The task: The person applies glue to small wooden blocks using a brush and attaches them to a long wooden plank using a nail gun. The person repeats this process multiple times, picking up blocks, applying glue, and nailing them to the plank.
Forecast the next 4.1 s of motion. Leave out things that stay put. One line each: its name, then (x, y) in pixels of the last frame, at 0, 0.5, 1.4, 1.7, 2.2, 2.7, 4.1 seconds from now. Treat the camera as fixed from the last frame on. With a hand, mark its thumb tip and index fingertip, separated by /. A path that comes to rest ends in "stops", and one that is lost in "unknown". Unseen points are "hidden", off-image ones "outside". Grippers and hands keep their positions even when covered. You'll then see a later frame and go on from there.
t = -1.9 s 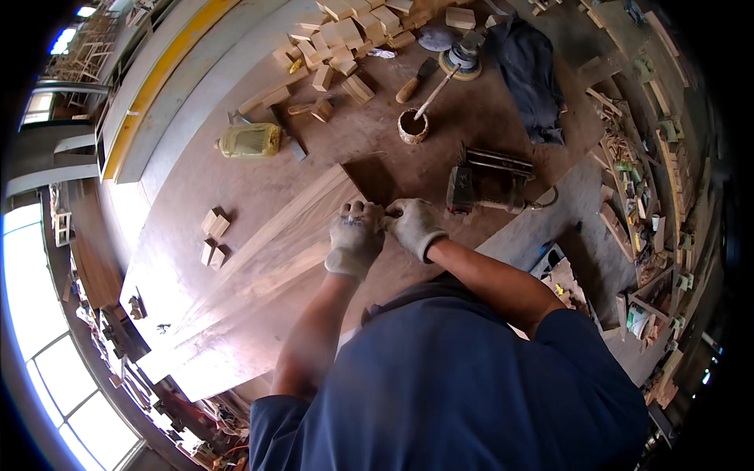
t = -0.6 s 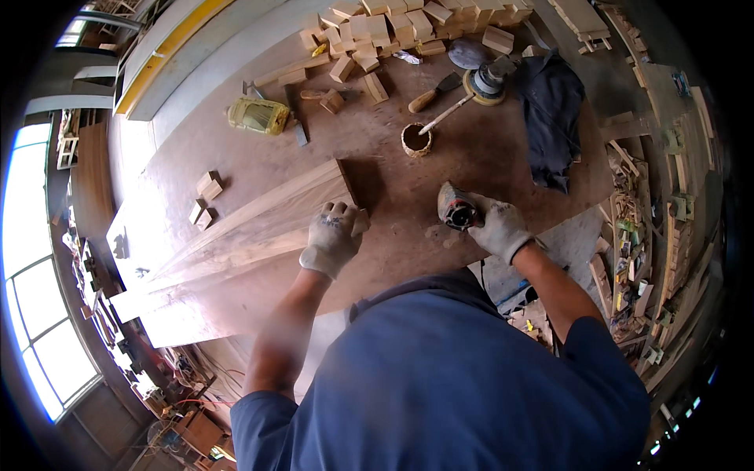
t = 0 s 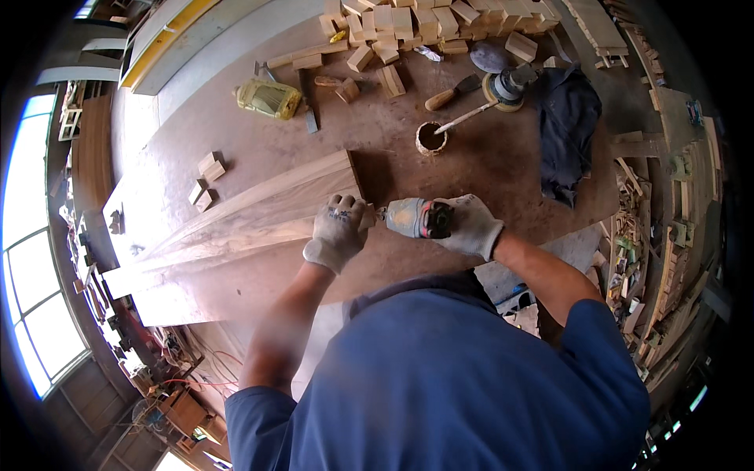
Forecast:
gray and red nail gun: (417, 218) (414, 216) (414, 217) (419, 212) (434, 201) (414, 182) (318, 195)
left hand: (363, 224)/(363, 209) (363, 225)/(363, 206) (363, 225)/(365, 208) (363, 224)/(364, 206) (364, 226)/(364, 205) (386, 214)/(387, 188) (407, 205)/(405, 189)
right hand: (430, 232)/(428, 217) (425, 229)/(427, 215) (426, 228)/(429, 215) (428, 227)/(424, 213) (438, 226)/(435, 214) (415, 216)/(408, 181) (335, 206)/(345, 182)

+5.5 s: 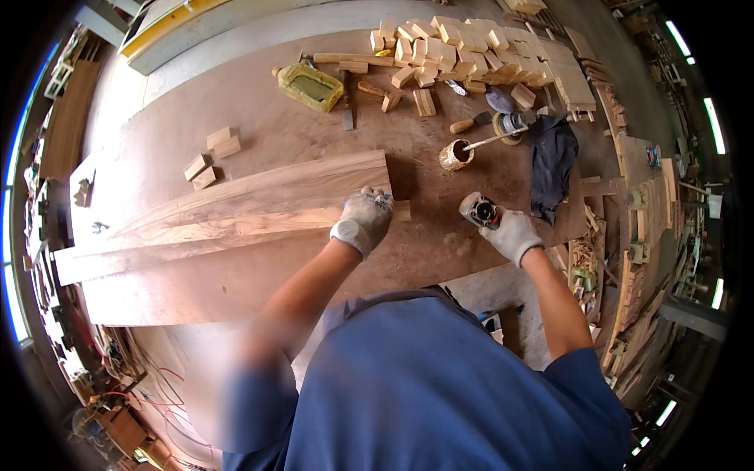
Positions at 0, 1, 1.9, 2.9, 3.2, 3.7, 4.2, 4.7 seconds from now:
gray and red nail gun: (481, 212) hidden (489, 230) stops
long narrow wooden plank: (230, 227) (188, 230) (211, 249) (243, 258) (250, 258) (203, 271) stops
long narrow wooden plank: hidden hidden hidden (240, 238) (240, 238) (233, 241) (215, 247) (206, 251)
small wooden block: (399, 211) (389, 205) hidden (392, 236) (395, 243) stops
left hand: (379, 212)/(383, 205) (359, 229)/(352, 208) (227, 243)/(233, 243) (223, 266)/(226, 274) (236, 263)/(229, 267) (264, 262)/(254, 251) (275, 278)/(255, 261) (242, 263)/(239, 259)
right hand: (486, 230)/(493, 215) (410, 223)/(405, 188) (451, 253)/(453, 237) (410, 245)/(415, 226) (404, 208)/(408, 200) (379, 229)/(393, 222) (379, 218)/(379, 216) (391, 226)/(389, 213)

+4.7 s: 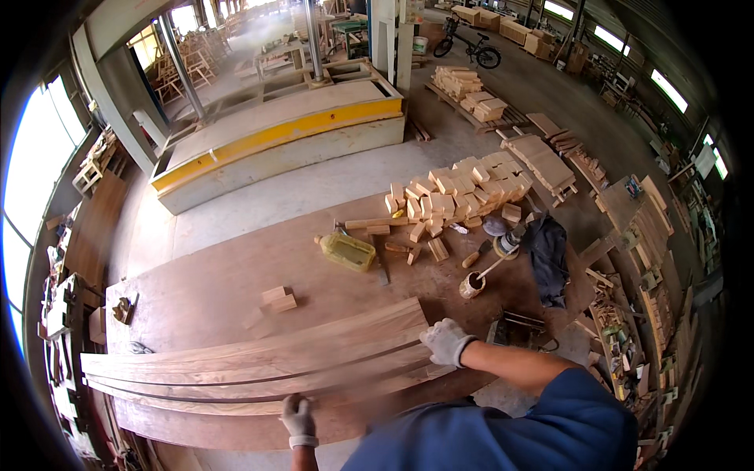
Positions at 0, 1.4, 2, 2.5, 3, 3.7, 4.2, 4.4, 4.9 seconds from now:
long narrow wooden plank: (269, 389) (295, 403) (322, 386) (327, 386) (297, 368) (315, 370) stops
small wooden block: (283, 304) (283, 304) (283, 304) (283, 304) (283, 304) (286, 303) (325, 290) (390, 301) (444, 302)
left hand: (305, 399)/(301, 396) (282, 398)/(286, 395) (319, 388)/(311, 391) (390, 391)/(387, 366) (380, 368)/(380, 347) (287, 315)/(280, 298) (329, 301)/(324, 295) (381, 304)/(386, 300) (434, 308)/(442, 303)
right hand: (434, 353)/(431, 344) (515, 367)/(515, 356) (464, 375)/(463, 358) (453, 378)/(447, 356) (442, 348)/(438, 341) (470, 368)/(474, 338) (508, 312)/(515, 303) (490, 277)/(498, 271) (499, 266)/(495, 268)

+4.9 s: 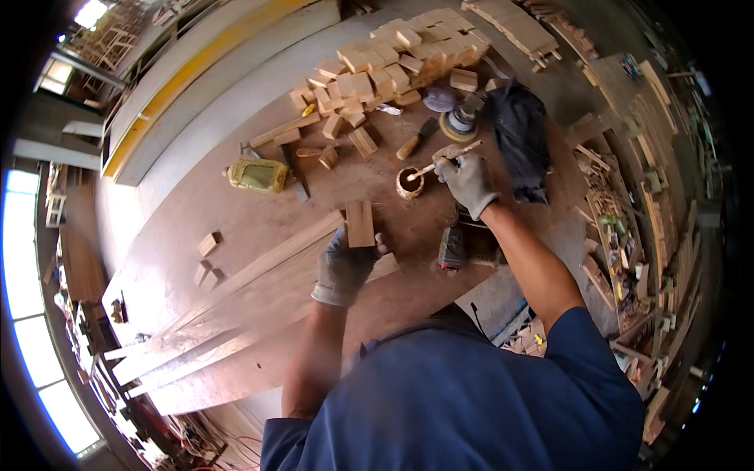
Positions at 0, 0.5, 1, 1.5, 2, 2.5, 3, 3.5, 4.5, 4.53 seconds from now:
small wooden block: (359, 224) (368, 217) (374, 209) (376, 206) (389, 207) (383, 212) (383, 208) (375, 212) (369, 212) (369, 211)
long wooden glue brush: (444, 160) (439, 179) (457, 176) (463, 180) (454, 191) (451, 187) (450, 216) (457, 200) (450, 217) (451, 221)
left hand: (350, 231)/(367, 218) (348, 218)/(370, 208) (371, 213)/(382, 205) (362, 206)/(380, 198) (370, 204)/(392, 197) (365, 210)/(391, 201) (365, 209)/(387, 201) (356, 212)/(382, 201) (348, 211)/(374, 200) (348, 210)/(373, 199)
right hand: (439, 160)/(435, 162) (426, 179)/(426, 178) (456, 170)/(451, 172) (475, 169)/(465, 172) (477, 180)/(466, 181) (470, 180)/(460, 179) (463, 209)/(455, 208) (469, 197)/(459, 194) (454, 219)/(448, 216) (454, 223)/(448, 221)

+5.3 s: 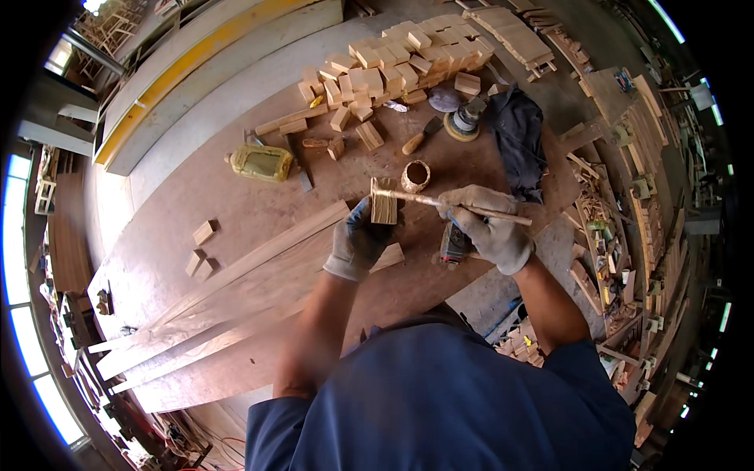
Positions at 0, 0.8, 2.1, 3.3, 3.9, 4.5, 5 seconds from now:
small wooden block: (384, 201) (369, 211) (387, 254) stops
long wooden glue brush: (452, 206) (465, 164) (447, 152) stops
left hand: (361, 201)/(386, 194) (347, 211)/(371, 201) (383, 266)/(385, 243) stops
right hand: (460, 207)/(450, 204) (462, 161)/(456, 161) (420, 274)/(415, 267) (395, 264)/(400, 260) (394, 264)/(399, 259) (394, 259)/(399, 256) (428, 252)/(436, 249)

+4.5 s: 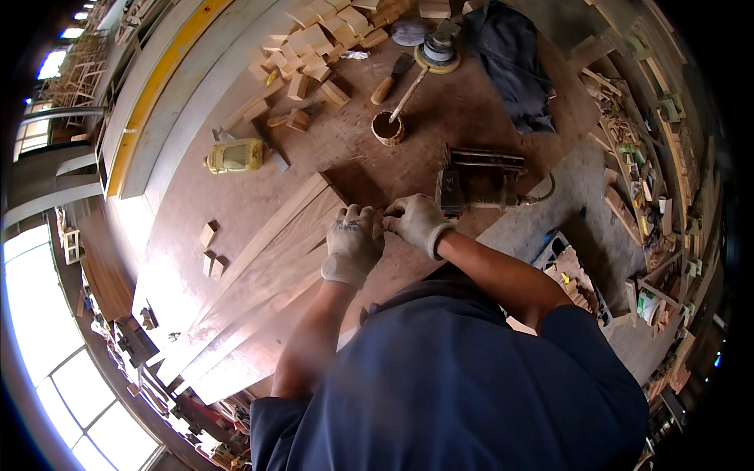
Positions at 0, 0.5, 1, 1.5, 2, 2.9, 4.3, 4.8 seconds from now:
gray and red nail gun: (475, 180) (475, 180) (471, 185) (451, 207) (435, 212) (431, 214) (440, 176) (393, 150)
left hand: (377, 226)/(373, 215) (376, 232)/(370, 213) (375, 234)/(369, 215) (375, 233)/(371, 212) (375, 235)/(371, 214) (376, 235)/(371, 214) (377, 228)/(375, 215) (396, 211)/(393, 203)
right hand: (384, 224)/(391, 218) (419, 210)/(430, 204) (476, 208)/(471, 180) (464, 209)/(454, 194) (450, 216)/(445, 204) (445, 218)/(440, 203) (441, 206)/(432, 181) (386, 199)/(376, 183)

